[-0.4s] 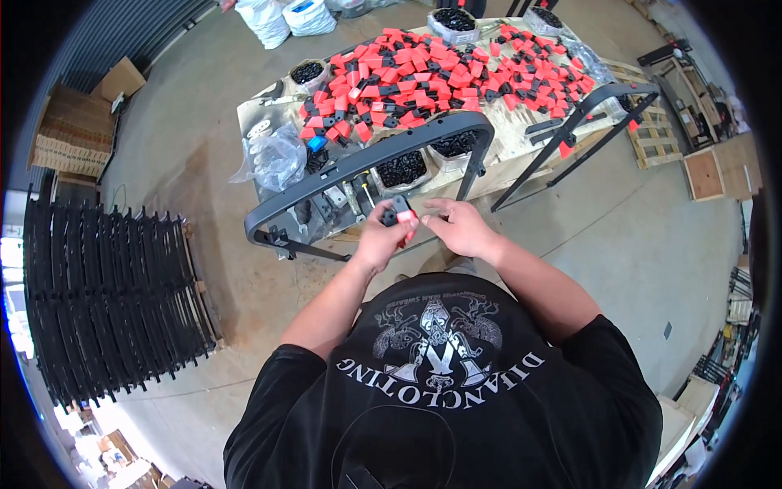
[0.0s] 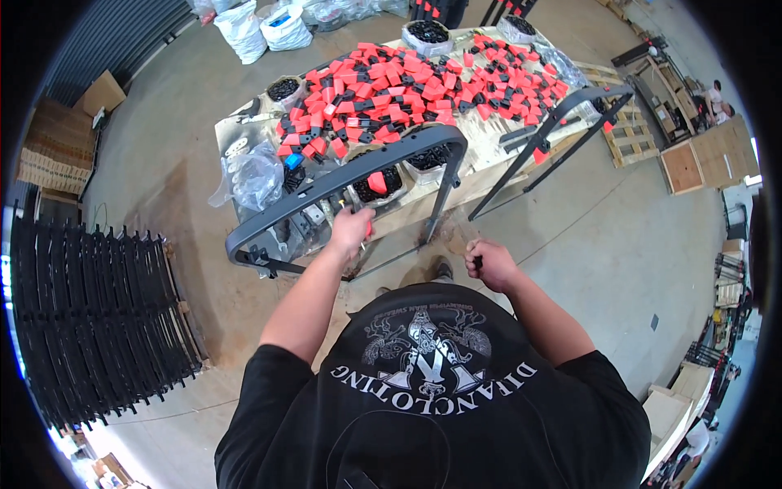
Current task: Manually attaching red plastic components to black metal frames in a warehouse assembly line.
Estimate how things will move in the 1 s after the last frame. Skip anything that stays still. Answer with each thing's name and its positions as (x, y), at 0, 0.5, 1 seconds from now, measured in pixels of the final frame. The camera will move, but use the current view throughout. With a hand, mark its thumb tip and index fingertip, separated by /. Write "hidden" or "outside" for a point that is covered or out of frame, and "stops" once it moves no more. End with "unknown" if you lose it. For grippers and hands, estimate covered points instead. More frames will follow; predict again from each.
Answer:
red and black plastic clip: (367, 227) (428, 230) (451, 209)
small black fasteners: (478, 262) (475, 227) (475, 200)
left hand: (371, 211)/(367, 214) (433, 226)/(433, 224) (457, 205)/(451, 201)
right hand: (468, 246)/(464, 249) (463, 212)/(456, 215) (468, 187)/(461, 189)

